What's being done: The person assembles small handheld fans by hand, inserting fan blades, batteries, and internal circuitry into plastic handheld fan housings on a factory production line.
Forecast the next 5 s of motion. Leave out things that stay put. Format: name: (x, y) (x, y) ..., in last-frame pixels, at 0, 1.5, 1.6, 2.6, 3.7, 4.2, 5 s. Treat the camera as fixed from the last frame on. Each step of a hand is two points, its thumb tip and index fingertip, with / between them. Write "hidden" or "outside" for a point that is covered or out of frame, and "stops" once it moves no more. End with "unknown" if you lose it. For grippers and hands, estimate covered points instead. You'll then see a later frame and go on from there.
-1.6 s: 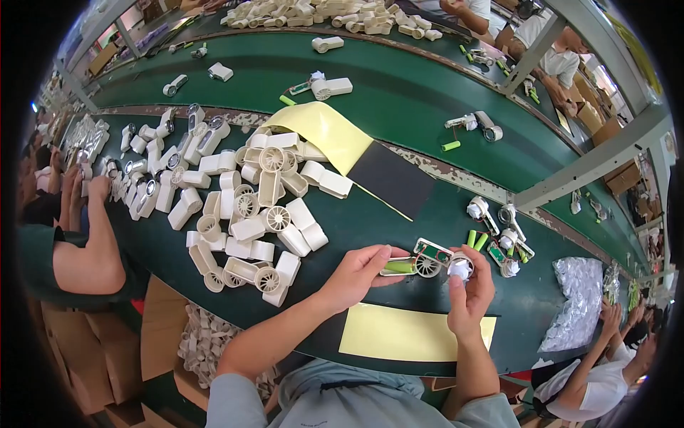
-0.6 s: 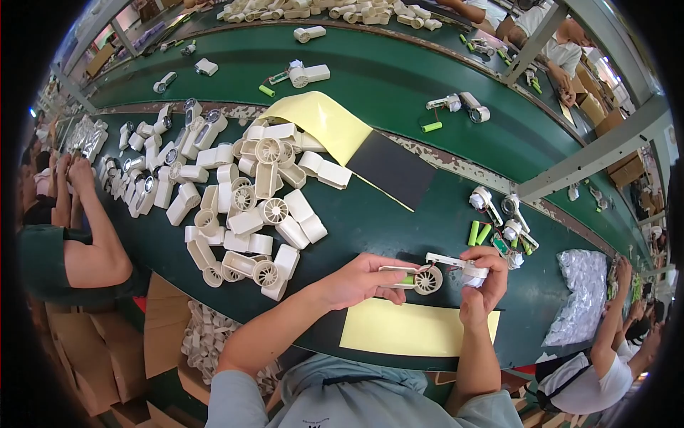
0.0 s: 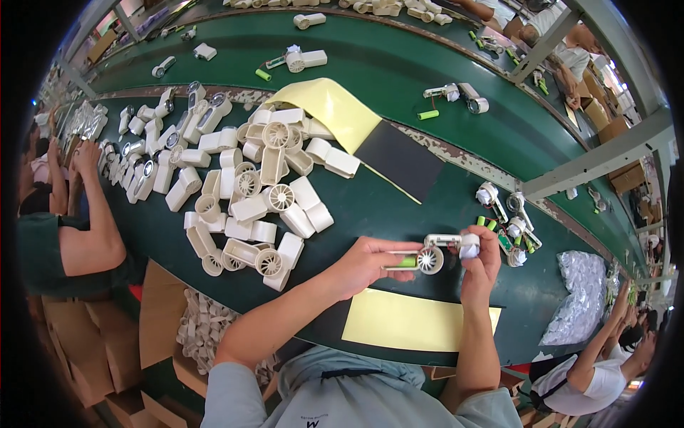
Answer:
white fan housing: (415, 260) (414, 241) (416, 242) (414, 251) (406, 253) (420, 258) (413, 257)
fan motor and circuit assembly: (454, 243) (420, 213) (420, 215) (419, 218) (426, 215) (419, 232) (419, 244)
small black foam pad: hidden (397, 313) (397, 312) (412, 263) hidden hidden hidden
left hand: (407, 256)/(422, 246) (404, 241)/(422, 223) (405, 242)/(423, 225) (395, 231)/(423, 233) (402, 251)/(425, 240) (409, 256)/(427, 243) (426, 271)/(428, 250)
right hand: (468, 262)/(473, 228) (404, 314)/(405, 304) (404, 315)/(404, 305) (424, 273)/(423, 258) (424, 263)/(412, 252) (458, 228)/(455, 201) (432, 249)/(436, 232)

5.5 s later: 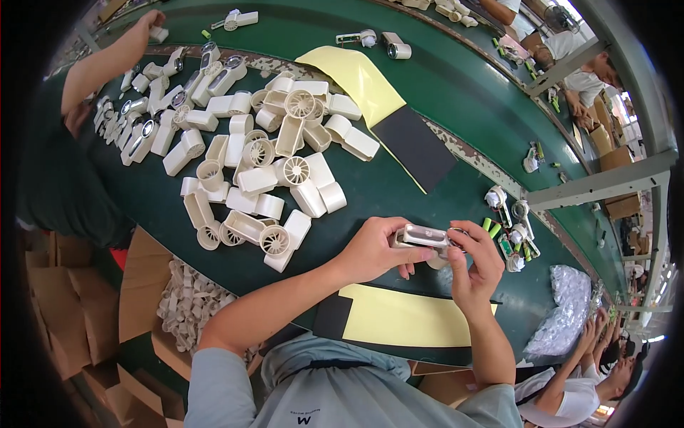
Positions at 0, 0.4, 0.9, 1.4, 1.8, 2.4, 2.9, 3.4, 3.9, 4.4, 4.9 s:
white fan housing: (425, 248) (417, 247) (441, 247) (449, 266) (446, 274) (466, 275) (477, 276) (448, 270) (454, 175) (431, 66) (431, 66)
white fan housing: (331, 197) (331, 197) (331, 197) (331, 197) (331, 197) (331, 197) (331, 197) (331, 197) (331, 197) (333, 179) (400, 201)
fan motor and circuit assembly: (531, 159) (531, 159) (531, 159) (531, 159) (531, 159) (531, 159) (531, 159) (531, 159) (531, 159) (498, 109) (513, 127)
left hand: (432, 255)/(428, 245) (431, 258)/(427, 247) (425, 257)/(436, 234) (430, 286)/(430, 260) (426, 238)/(413, 281) (431, 302)/(446, 269) (429, 301)/(437, 265) (424, 272)/(431, 246) (414, 229)/(407, 177) (345, 223)/(352, 196) (393, 218)/(403, 176)
right hand: (446, 249)/(451, 233) (440, 251)/(446, 236) (456, 247)/(453, 227) (467, 244)/(440, 249) (452, 284)/(448, 258) (491, 287)/(455, 271) (490, 288)/(460, 269) (463, 249)/(447, 233) (453, 172)/(447, 164) (457, 119)/(468, 110) (485, 135)/(500, 121)

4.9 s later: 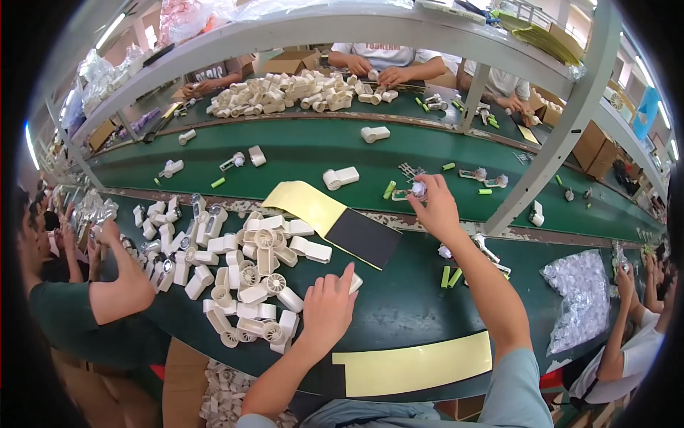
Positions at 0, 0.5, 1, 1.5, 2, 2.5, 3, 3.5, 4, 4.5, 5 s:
white fan housing: (352, 282) (388, 306) (389, 307) (384, 300) (382, 301) (393, 315) (389, 313) stops
fan motor and circuit assembly: (413, 192) (423, 287) (409, 312) (412, 311) (399, 312) (394, 301) (407, 285) (375, 281) stops
left hand: (358, 296)/(352, 264) (377, 330)/(376, 315) (390, 323)/(384, 296) (390, 322)/(389, 282) (381, 302)/(396, 296) (393, 323)/(401, 298) (387, 319)/(400, 302) (388, 314)/(399, 307) (391, 312)/(399, 299) stops
right hand: (416, 201)/(423, 183) (439, 302)/(451, 276) (430, 322)/(440, 300) (435, 313)/(440, 295) (422, 319)/(431, 295) (423, 317)/(424, 295) (435, 292)/(436, 282) (404, 326)/(389, 314) (349, 374)/(346, 364) (358, 380)/(359, 374) (395, 363)/(395, 354)

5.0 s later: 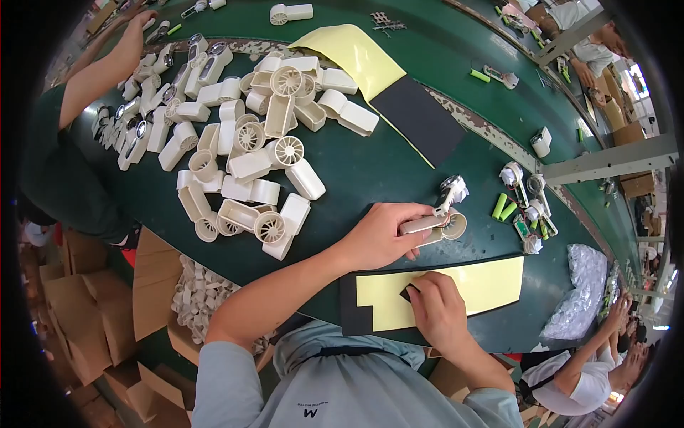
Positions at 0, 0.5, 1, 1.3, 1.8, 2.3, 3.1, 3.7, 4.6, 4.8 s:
white fan housing: (435, 227) (434, 232) (417, 236) (415, 235) (420, 233) (431, 242) (429, 226) (429, 228) (433, 253) (432, 255)
fan motor and circuit assembly: (452, 194) (451, 197) (450, 196) (448, 195) (446, 197) (438, 215) (434, 216) (434, 219) hidden hidden
left hand: (429, 233)/(439, 217) (423, 233)/(441, 219) (408, 235)/(438, 222) (404, 237)/(433, 229) (408, 236)/(436, 221) (423, 241)/(442, 225) (440, 241)/(440, 229) (432, 236)/(435, 215) (434, 272)/(437, 241) (434, 273)/(439, 244)
right hand: (414, 295)/(420, 285) (426, 302)/(426, 288) (435, 246)/(434, 236) (437, 246)/(430, 235) (454, 233)/(449, 222) (458, 200)/(432, 184) (452, 224)/(455, 210) (448, 232)/(454, 215) (474, 228)/(452, 237) (477, 230)/(451, 238)

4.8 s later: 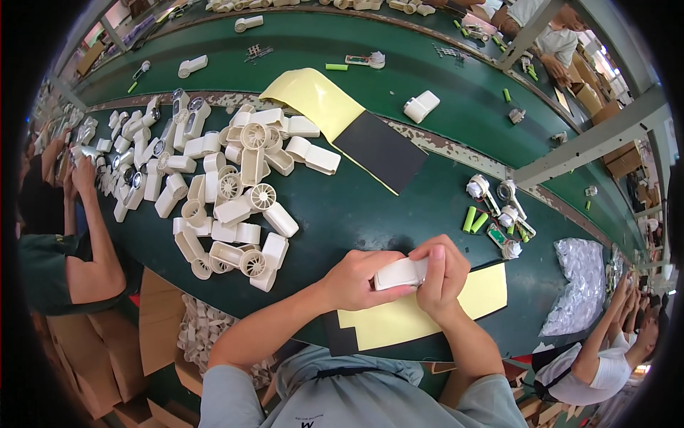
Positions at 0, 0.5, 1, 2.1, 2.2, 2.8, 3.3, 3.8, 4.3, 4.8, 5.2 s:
white fan housing: (402, 274) (416, 277) (419, 281) (424, 283) (424, 283) (419, 275) (413, 283) (438, 233) (388, 245) (390, 289) (417, 289)
fan motor and circuit assembly: hidden hidden hidden hidden hidden (424, 273) (414, 294) hidden hidden hidden hidden
left hand: (408, 290)/(408, 263) (411, 276)/(412, 262) (416, 301)/(420, 267) (407, 300)/(417, 269) (408, 300)/(417, 269) (403, 289)/(421, 254) (395, 278)/(408, 263) (406, 269)/(400, 230) (393, 252)/(389, 209) (403, 300)/(402, 255) (402, 299)/(401, 252)
right hand: (440, 245)/(418, 256) (434, 269)/(425, 256) (456, 268)/(435, 263) (463, 285)/(441, 275) (463, 285)/(441, 274) (461, 275)/(448, 262) (459, 275)/(437, 258) (454, 250)/(458, 220) (410, 256)/(417, 235) (391, 291)/(410, 266) (437, 295)/(440, 266)

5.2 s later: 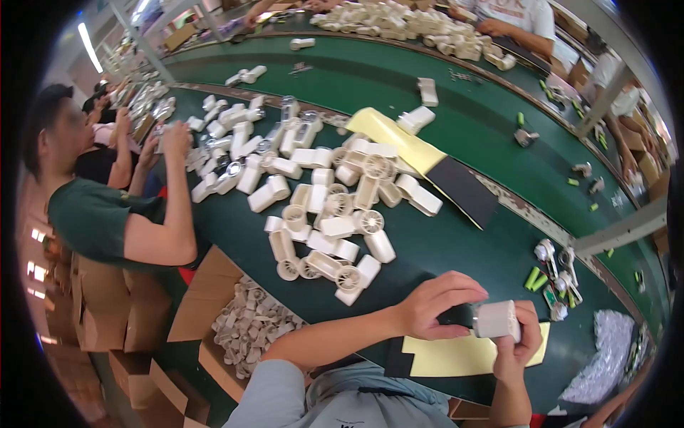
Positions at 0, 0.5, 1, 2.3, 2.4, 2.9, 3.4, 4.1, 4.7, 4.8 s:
white fan housing: (497, 320) (546, 392) (525, 177) (505, 152) stops
yellow backing sheet with narrow black foam: (465, 353) (465, 353) (465, 353) (465, 353) (453, 363) (457, 338) (467, 330) stops
yellow backing sheet with wide black foam: (430, 164) (430, 164) (430, 164) (461, 254) (455, 251) (460, 252) stops
fan motor and circuit assembly: (596, 186) (596, 186) (596, 186) (596, 186) (596, 186) (596, 186) (596, 186) (561, 163) (571, 189) (577, 193)
left hand: (471, 332)/(483, 293) (473, 300)/(483, 286) (468, 279)/(474, 261) (469, 323)/(478, 289) (444, 382)/(466, 343) (441, 367)/(471, 349) (473, 312)/(490, 288) (422, 203)/(440, 201) (408, 197)/(427, 191) (410, 199)/(426, 192)
right hand: (498, 335)/(506, 311) (566, 370)/(543, 369) (527, 179)/(518, 182) (492, 300)/(503, 272) (496, 294)/(504, 270) (504, 279)/(504, 268) (526, 220)/(525, 212) (555, 176)/(550, 156) (562, 189)/(567, 184) (563, 189)/(569, 185)

